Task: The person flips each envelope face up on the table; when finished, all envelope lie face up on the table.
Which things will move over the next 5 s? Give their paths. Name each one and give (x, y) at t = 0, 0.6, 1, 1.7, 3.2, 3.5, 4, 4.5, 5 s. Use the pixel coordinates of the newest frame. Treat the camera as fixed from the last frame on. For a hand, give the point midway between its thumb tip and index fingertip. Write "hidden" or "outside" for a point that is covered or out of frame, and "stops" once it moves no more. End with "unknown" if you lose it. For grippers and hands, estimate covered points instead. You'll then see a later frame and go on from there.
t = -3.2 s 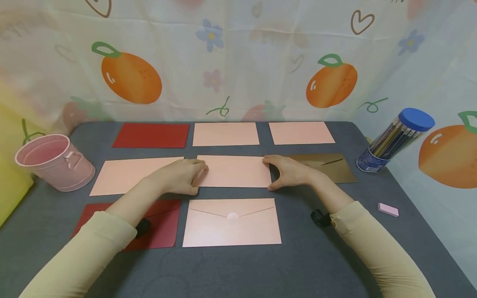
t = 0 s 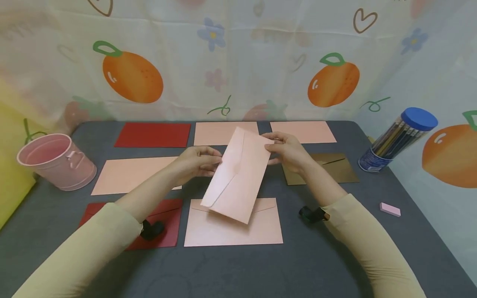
pink envelope: (238, 174) (231, 158) (229, 165) (230, 170) (226, 170) stops
left hand: (217, 159) (194, 149) (193, 154) (195, 160) (129, 157) (119, 164) (115, 165) (115, 167) (113, 162)
right hand: (259, 141) (264, 148) (261, 158) (262, 164) (211, 155) (189, 161) (175, 168) (177, 171) (184, 160)

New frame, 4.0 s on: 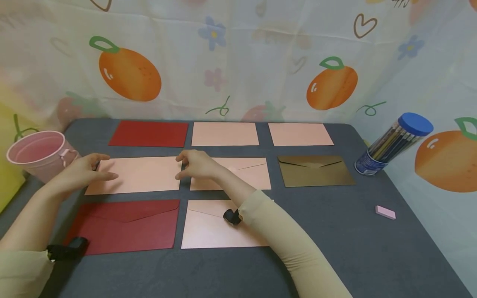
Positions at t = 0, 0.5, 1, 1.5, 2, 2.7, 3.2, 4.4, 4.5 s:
pink envelope: (136, 175) (136, 175) (143, 168) (145, 155) (148, 156) (159, 165) (165, 186) (165, 150) (165, 159)
left hand: (111, 164) (110, 167) (109, 161) (107, 153) (111, 152) (126, 161) (146, 172) (135, 144) (134, 144)
right hand: (173, 168) (175, 172) (183, 161) (178, 152) (185, 151) (193, 146) (187, 148) (197, 154) (197, 153)

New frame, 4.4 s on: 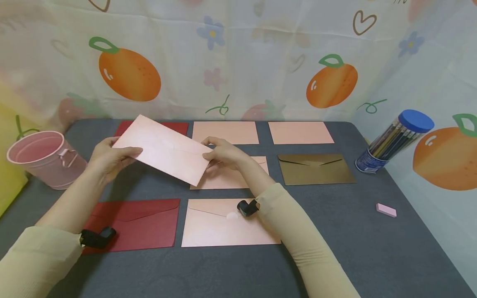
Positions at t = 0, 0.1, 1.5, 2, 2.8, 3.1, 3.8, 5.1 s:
pink envelope: (164, 150) (165, 159) (143, 173) (141, 176) stops
right hand: (196, 153) (197, 152) (179, 166) (179, 167) (212, 138) (254, 122) (311, 120) (324, 137)

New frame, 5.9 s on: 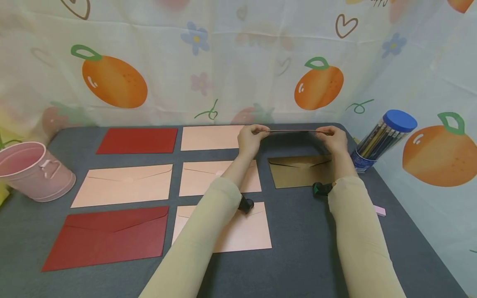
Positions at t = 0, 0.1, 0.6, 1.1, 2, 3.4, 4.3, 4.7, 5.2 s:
pink envelope: (293, 131) (293, 130) (295, 139) (295, 152) (283, 137) (285, 130) (291, 137) stops
left hand: (265, 130) (264, 128) (259, 129) (268, 144) (265, 142) (257, 139) (263, 142) (263, 142) (258, 133)
right hand: (311, 131) (312, 128) (314, 123) (309, 128) (292, 134) (309, 138) (316, 141) (316, 140) (311, 132)

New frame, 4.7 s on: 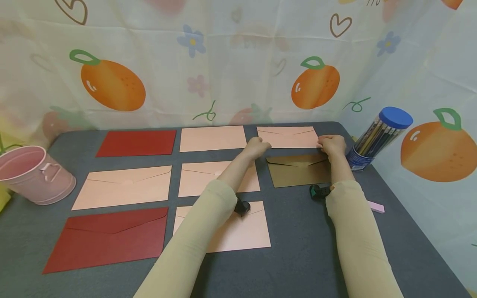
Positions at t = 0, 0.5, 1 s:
left hand: (261, 142) (256, 133) (213, 120)
right hand: (313, 139) (309, 131) (275, 125)

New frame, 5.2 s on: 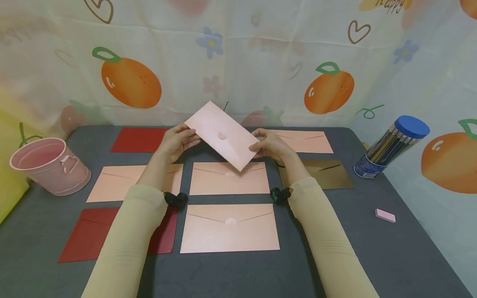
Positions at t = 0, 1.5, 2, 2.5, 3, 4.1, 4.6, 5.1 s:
pink envelope: (223, 136) (230, 149) (229, 132) (228, 139) stops
left hand: (192, 130) (205, 152) (191, 135) (193, 143) (193, 145) (141, 124) (124, 135) (121, 138)
right hand: (246, 143) (253, 131) (256, 136) (255, 145) (254, 148) (236, 138) (197, 138) (176, 146)

